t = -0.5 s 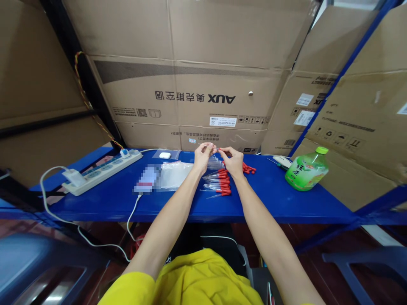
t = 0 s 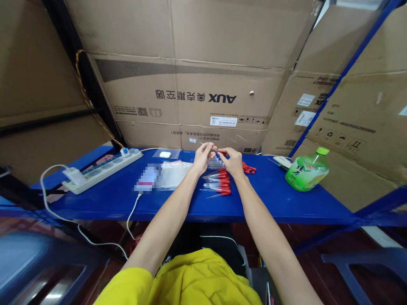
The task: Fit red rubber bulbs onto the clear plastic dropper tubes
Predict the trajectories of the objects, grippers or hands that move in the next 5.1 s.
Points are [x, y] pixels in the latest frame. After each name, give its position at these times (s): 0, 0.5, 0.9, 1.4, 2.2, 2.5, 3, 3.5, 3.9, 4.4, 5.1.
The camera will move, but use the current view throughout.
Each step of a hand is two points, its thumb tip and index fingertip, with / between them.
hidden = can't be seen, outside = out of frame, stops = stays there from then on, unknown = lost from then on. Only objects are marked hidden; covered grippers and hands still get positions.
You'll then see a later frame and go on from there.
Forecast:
clear plastic dropper tube: [211, 149] [208, 150] [206, 151] [207, 152] [207, 152] [210, 159] hidden hidden hidden hidden hidden
red rubber bulb: [218, 151] [217, 151] [215, 153] [216, 153] [216, 153] [222, 160] [226, 163] hidden hidden hidden hidden
clear plastic dropper tube: hidden hidden hidden hidden hidden hidden hidden hidden [212, 157] [218, 152] [220, 150]
red rubber bulb: hidden hidden hidden hidden hidden hidden hidden hidden [252, 168] [255, 156] [226, 151]
left hand: [213, 143]/[213, 145] [195, 141]/[199, 149] [194, 141]/[197, 151] [196, 142]/[199, 151] [198, 143]/[201, 151] unknown
right hand: [219, 153]/[217, 152] [218, 152]/[216, 150] [216, 155]/[216, 153] [216, 154]/[217, 153] [216, 154]/[216, 153] [220, 160]/[221, 160] [228, 159]/[230, 166] [267, 157]/[264, 157] [252, 164]/[252, 164] [253, 158]/[252, 156] [229, 156]/[225, 153]

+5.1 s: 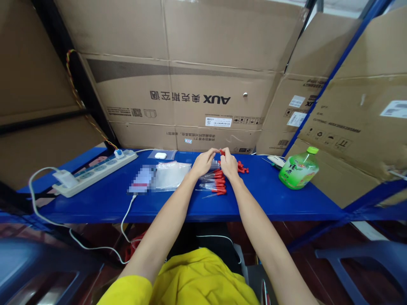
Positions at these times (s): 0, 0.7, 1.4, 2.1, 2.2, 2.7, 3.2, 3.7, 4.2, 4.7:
clear plastic dropper tube: [215, 151] [213, 151] [212, 153] [211, 151] [210, 153] [205, 155] stops
red rubber bulb: [221, 152] [220, 151] [219, 154] [223, 155] [221, 155] [216, 155] [213, 157] stops
left hand: [215, 154]/[221, 152] [213, 152]/[219, 151] [213, 155]/[218, 156] [205, 143]/[205, 141] [201, 142]/[206, 145] [190, 143]/[193, 153] [193, 144]/[194, 154] stops
right hand: [224, 156]/[220, 154] [221, 151]/[218, 154] [220, 155]/[217, 157] [220, 155]/[218, 155] [218, 156]/[216, 155] [213, 157]/[214, 155] stops

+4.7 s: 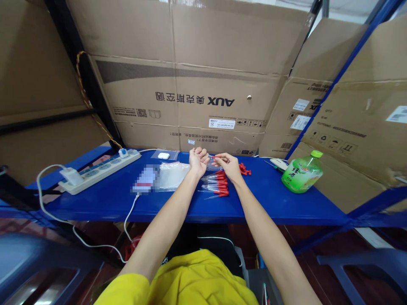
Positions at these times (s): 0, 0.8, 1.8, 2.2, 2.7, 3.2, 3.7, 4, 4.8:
red rubber bulb: hidden hidden hidden hidden [245, 165] [229, 154] [226, 154] [227, 152] [225, 154]
left hand: [196, 146]/[197, 154] [199, 148]/[200, 155] [214, 172]/[216, 171] [215, 171]/[212, 171] [210, 155]/[209, 161] [217, 155]/[216, 156] [217, 156]/[219, 154] [220, 161]/[223, 161] [219, 155]/[218, 155]
right hand: [215, 159]/[216, 158] [215, 160]/[216, 159] [227, 159]/[227, 165] [260, 161]/[256, 161] [243, 165]/[244, 166] [227, 155]/[229, 153] [225, 154]/[226, 154] stops

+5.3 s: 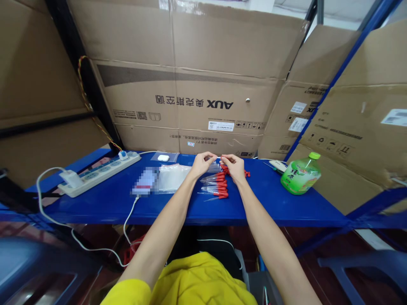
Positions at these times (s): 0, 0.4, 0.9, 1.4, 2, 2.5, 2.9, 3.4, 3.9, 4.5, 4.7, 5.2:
clear plastic dropper tube: [215, 157] [213, 158] [213, 155] [208, 157] [208, 158] [209, 156] [208, 158] [207, 158] [207, 158] [211, 168] hidden hidden
red rubber bulb: [223, 158] [220, 159] [224, 157] [217, 158] [217, 159] [218, 158] [217, 159] [216, 159] [216, 159] [222, 168] [220, 174] hidden
left hand: [217, 158]/[217, 159] [217, 160]/[216, 161] [207, 146]/[208, 148] [196, 144]/[199, 156] [198, 145]/[201, 156] [199, 145]/[203, 154] [197, 148]/[199, 155] [198, 148]/[200, 156] [200, 148]/[202, 156] [208, 160]/[208, 162] [214, 170]/[214, 171] [214, 168]/[212, 171]
right hand: [222, 158]/[222, 157] [219, 161]/[219, 160] [221, 159]/[220, 157] [216, 160]/[216, 160] [216, 161]/[217, 161] [218, 159]/[218, 158] [216, 161]/[216, 159] [215, 161]/[216, 161] [215, 161]/[215, 161] [218, 169]/[219, 170] [217, 174]/[218, 174] [251, 168]/[252, 167]

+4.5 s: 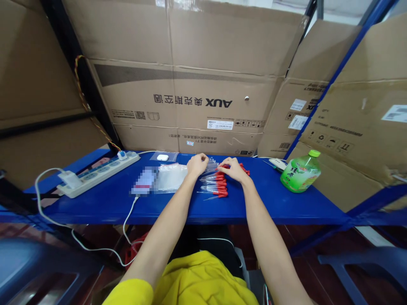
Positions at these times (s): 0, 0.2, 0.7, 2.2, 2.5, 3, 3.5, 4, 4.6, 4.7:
left hand: [207, 159]/[207, 161] [213, 169]/[214, 170] [213, 167]/[211, 169] [219, 156]/[221, 161] [220, 156]/[222, 159] [220, 158]/[222, 159] [220, 157]/[222, 160] [220, 161]/[221, 164] [219, 157]/[221, 161] [218, 157]/[220, 159]
right hand: [217, 168]/[218, 169] [217, 172]/[218, 172] [251, 167]/[251, 166] [222, 159]/[220, 156] stops

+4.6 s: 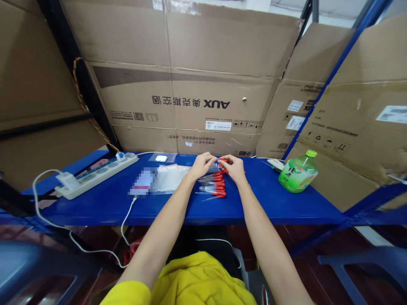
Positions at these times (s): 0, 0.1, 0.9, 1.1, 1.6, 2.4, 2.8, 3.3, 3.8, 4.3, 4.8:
left hand: [218, 158]/[219, 162] [217, 157]/[218, 160] [217, 158]/[220, 161] [217, 160]/[219, 163] [205, 145]/[208, 145] [195, 146]/[198, 154] [194, 146]/[196, 154] [196, 147]/[196, 155] [197, 147]/[198, 155] stops

